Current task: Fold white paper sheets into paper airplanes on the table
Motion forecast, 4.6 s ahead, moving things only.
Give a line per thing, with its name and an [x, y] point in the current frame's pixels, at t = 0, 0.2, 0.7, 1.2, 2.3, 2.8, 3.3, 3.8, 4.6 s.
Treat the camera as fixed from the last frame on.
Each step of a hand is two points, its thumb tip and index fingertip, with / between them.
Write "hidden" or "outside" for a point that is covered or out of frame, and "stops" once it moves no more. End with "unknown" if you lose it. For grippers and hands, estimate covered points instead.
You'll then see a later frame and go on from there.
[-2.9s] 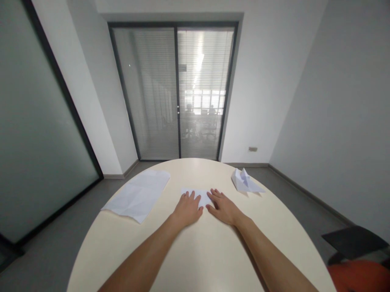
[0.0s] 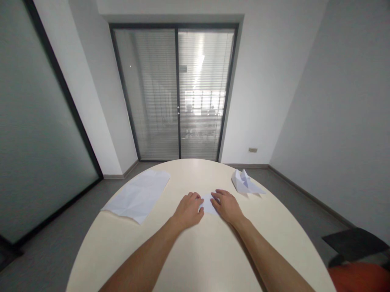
white folded paper: [206, 203] [206, 203] [203, 203] [203, 202] [203, 200] [202, 200] [202, 195] [202, 193] [200, 191]
left hand: [202, 209]/[204, 205] [203, 208]/[204, 203] [201, 207]/[203, 196] [201, 207]/[203, 194] [199, 201]/[199, 192] [201, 197]/[199, 189] [201, 193]/[197, 187] [199, 190]/[197, 186] [195, 187]/[195, 190]
right hand: [213, 199]/[211, 195] [211, 200]/[207, 199] [208, 204]/[203, 201] [209, 204]/[204, 199] [208, 204]/[201, 195] [205, 204]/[205, 186] [208, 200]/[209, 182] [207, 200]/[209, 181] [211, 191]/[209, 182]

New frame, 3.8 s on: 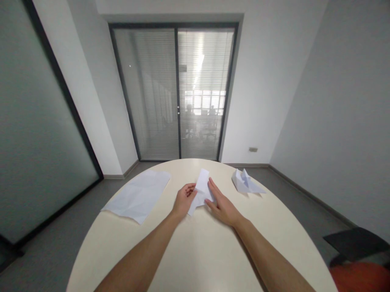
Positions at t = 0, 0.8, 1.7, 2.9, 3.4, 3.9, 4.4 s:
left hand: [199, 190]/[197, 186] [195, 187]/[195, 189] [195, 186]/[194, 189] [192, 186]/[193, 187] [194, 188]/[195, 186] [193, 185]/[192, 184] [193, 192]/[193, 188]
right hand: [207, 200]/[209, 180] [211, 191]/[209, 182] [211, 192]/[207, 184] [210, 194]/[208, 191] [214, 189]/[212, 190] [212, 193]/[211, 184] [213, 190]/[215, 181]

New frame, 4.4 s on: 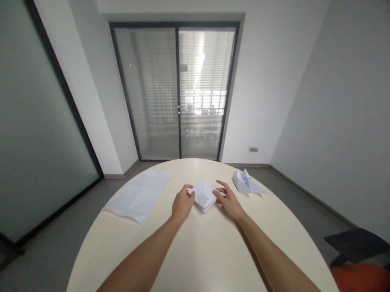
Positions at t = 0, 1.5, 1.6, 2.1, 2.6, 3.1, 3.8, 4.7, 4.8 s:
left hand: [194, 192]/[193, 188] [194, 200]/[199, 202] [196, 201]/[200, 200] [201, 203]/[203, 198] [202, 206]/[204, 198] [202, 205]/[204, 198] [202, 205]/[203, 197] [205, 209]/[204, 197] [206, 210]/[204, 198]
right hand: [214, 190]/[216, 181] [204, 207]/[200, 206] [204, 206]/[201, 208] [206, 205]/[201, 204] [206, 205]/[200, 204] [206, 206]/[201, 204] [206, 205]/[201, 202] [208, 204]/[203, 199] [208, 204]/[205, 195]

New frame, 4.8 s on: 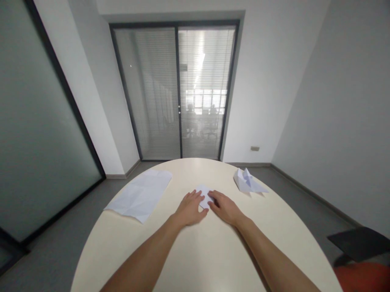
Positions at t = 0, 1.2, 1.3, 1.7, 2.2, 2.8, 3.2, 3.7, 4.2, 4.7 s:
white folded paper: [204, 197] [206, 202] [206, 203] [208, 205] [206, 202] [203, 198] [205, 198] [206, 198] [206, 200] [206, 202]
left hand: [208, 210]/[205, 197] [210, 216]/[209, 204] [210, 217]/[209, 205] [210, 219]/[210, 208] [210, 213]/[209, 205] [207, 209]/[206, 198] [210, 212]/[209, 200] [208, 207]/[208, 201] [204, 198]/[205, 202] [200, 197]/[202, 197]

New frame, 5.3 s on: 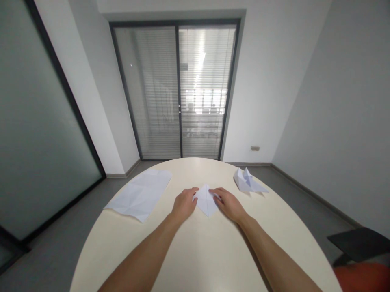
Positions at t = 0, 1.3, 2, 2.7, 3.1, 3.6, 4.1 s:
white folded paper: [206, 200] [206, 200] [208, 200] [208, 201] [207, 204] [206, 202] [210, 190]
left hand: [195, 198]/[199, 190] [204, 206]/[206, 198] [203, 204]/[204, 196] [204, 203]/[205, 196] [201, 198]/[203, 192] [199, 194]/[200, 194] [195, 190]/[198, 190]
right hand: [216, 197]/[209, 192] [206, 206]/[208, 191] [215, 197]/[213, 193] [217, 193]/[216, 193] [211, 196]/[209, 193] [211, 196]/[209, 190] [212, 194]/[221, 175]

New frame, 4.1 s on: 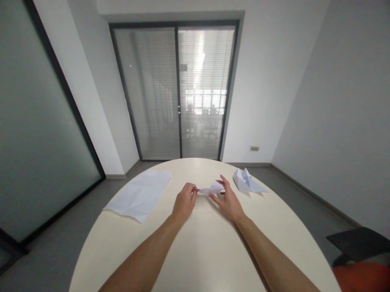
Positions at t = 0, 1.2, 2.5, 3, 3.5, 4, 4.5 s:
white folded paper: [210, 190] [205, 194] [205, 196] [204, 201] [204, 202] [205, 200] [204, 197]
left hand: [195, 191]/[197, 190] [200, 201]/[202, 196] [196, 197]/[202, 195] [202, 204]/[202, 202] [203, 206]/[205, 201] [203, 204]/[206, 201] [201, 201]/[203, 198]
right hand: [211, 194]/[221, 175] [218, 198]/[213, 191] [215, 197]/[209, 195] [209, 205]/[204, 199] [208, 206]/[201, 197] [207, 205]/[202, 201] [209, 204]/[203, 203]

